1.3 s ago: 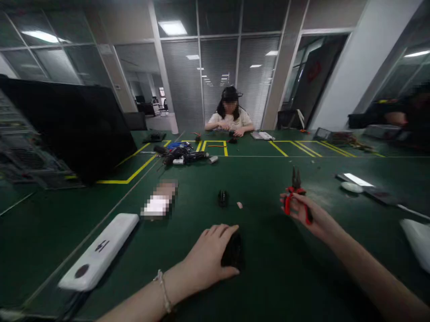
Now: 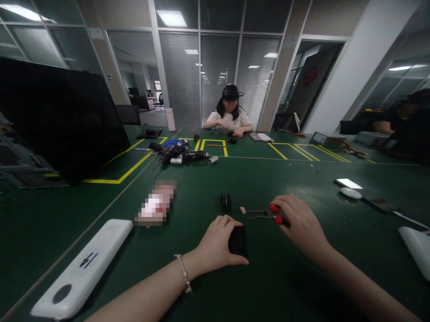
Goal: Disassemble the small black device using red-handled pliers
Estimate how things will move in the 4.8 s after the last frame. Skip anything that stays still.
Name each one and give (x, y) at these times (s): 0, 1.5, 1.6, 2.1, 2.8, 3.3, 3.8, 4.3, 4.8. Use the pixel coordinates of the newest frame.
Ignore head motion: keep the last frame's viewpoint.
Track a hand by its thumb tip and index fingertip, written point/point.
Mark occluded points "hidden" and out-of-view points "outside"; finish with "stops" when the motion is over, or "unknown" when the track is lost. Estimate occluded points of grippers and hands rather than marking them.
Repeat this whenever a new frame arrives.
red-handled pliers: (270, 214) (259, 235) (259, 234) (259, 235) (258, 235) stops
left hand: (248, 269)/(243, 227) (247, 267)/(243, 227) (247, 267)/(243, 227) (247, 266)/(244, 227) (244, 264)/(244, 225) (245, 263)/(243, 225) stops
right hand: (281, 218)/(272, 206) (270, 237)/(260, 225) stops

